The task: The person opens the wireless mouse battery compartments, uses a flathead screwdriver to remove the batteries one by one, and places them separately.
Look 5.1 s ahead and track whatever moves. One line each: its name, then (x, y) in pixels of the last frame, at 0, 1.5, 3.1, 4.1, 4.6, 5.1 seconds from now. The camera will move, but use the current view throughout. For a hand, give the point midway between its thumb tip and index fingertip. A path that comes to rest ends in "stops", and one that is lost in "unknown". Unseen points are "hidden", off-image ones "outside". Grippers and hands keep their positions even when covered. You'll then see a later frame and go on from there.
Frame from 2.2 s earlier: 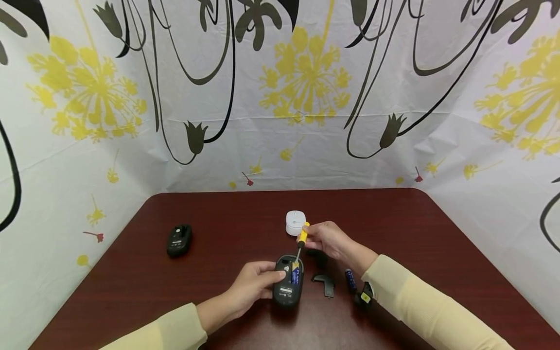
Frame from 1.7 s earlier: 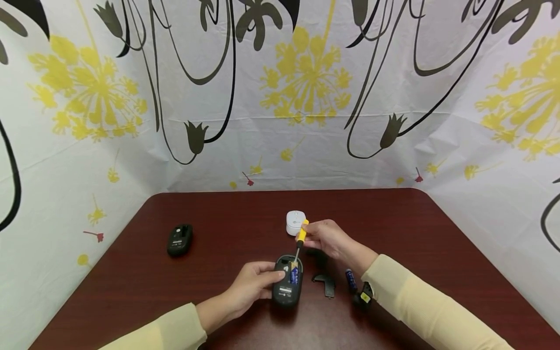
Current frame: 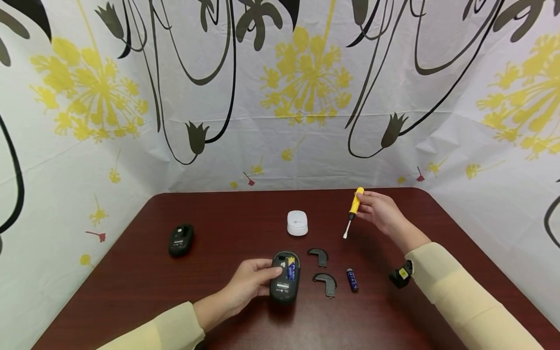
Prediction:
yellow-handled screwdriver: (353, 214) (374, 237) (374, 242) stops
right hand: (361, 193) (375, 219) (373, 228) (372, 218) (351, 217) (326, 229)

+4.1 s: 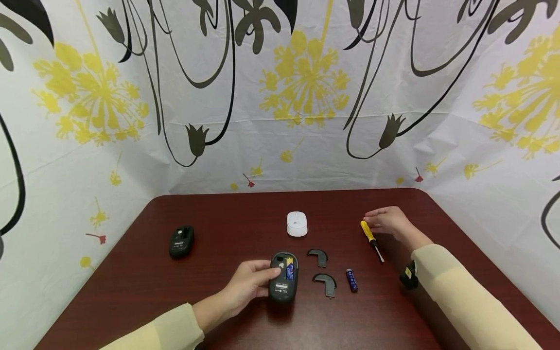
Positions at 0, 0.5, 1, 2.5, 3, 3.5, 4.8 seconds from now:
blue and yellow battery: (290, 268) (290, 267) (291, 268) (294, 275) (294, 278) (294, 274) (328, 233)
right hand: (371, 218) (350, 217) (325, 229) (299, 268) (299, 271) (299, 266) (330, 225)

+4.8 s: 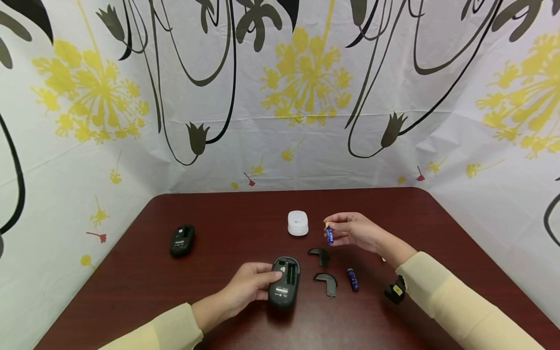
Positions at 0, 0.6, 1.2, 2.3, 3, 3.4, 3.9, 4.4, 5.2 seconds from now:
black wireless mouse: (284, 283) (283, 282) (284, 282) (280, 279) (281, 290) (280, 291) stops
blue and yellow battery: (329, 232) (336, 239) (338, 250) stops
left hand: (288, 272) (287, 272) (288, 272) (284, 269) (285, 282) (285, 284) (281, 286) (278, 287) (274, 265)
right hand: (331, 224) (340, 230) (340, 241) (339, 246) (340, 246) (340, 247) (340, 247) (340, 247) (341, 239)

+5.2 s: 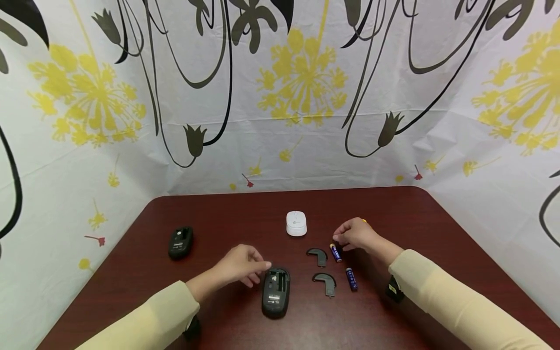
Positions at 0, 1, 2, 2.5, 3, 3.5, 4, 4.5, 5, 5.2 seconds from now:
white wireless mouse: (296, 224) (296, 224) (296, 224) (296, 223) (295, 220) (294, 219) (294, 224) (292, 228) (291, 235) (291, 239)
left hand: (272, 266) (291, 227) (295, 228) (296, 225) (295, 220) (295, 218) (293, 217) (290, 216) (287, 222) (287, 225)
right hand: (339, 238) (311, 224) (307, 228) (307, 227) (307, 219) (306, 217) (304, 215) (304, 215) (304, 221) (304, 225)

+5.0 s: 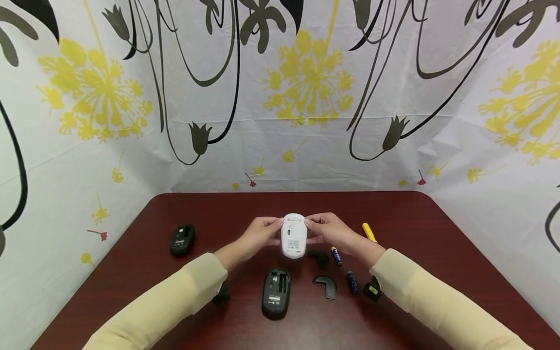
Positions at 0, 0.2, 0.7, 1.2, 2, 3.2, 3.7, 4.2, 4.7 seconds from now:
white wireless mouse: (294, 236) (294, 240) (293, 247) (291, 252) (291, 255) stops
white battery cover: (297, 221) (296, 224) (296, 231) (295, 235) (295, 238) (297, 239) (297, 237) (298, 232) (300, 223)
left hand: (290, 222) (290, 226) (293, 238) (293, 243) (293, 246) (294, 249) stops
right hand: (307, 222) (307, 226) (307, 234) (305, 238) (302, 235) (297, 243) (296, 240) (298, 234) (303, 222)

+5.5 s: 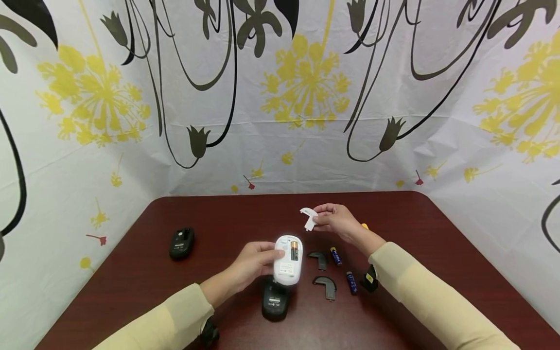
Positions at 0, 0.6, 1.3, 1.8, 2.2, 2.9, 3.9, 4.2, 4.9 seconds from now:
white battery cover: (311, 217) (310, 220) (308, 231) (308, 233) stops
right hand: (319, 215) (319, 218) (315, 228) (316, 231) (316, 231) (317, 232) (319, 231) (323, 221) (355, 211)

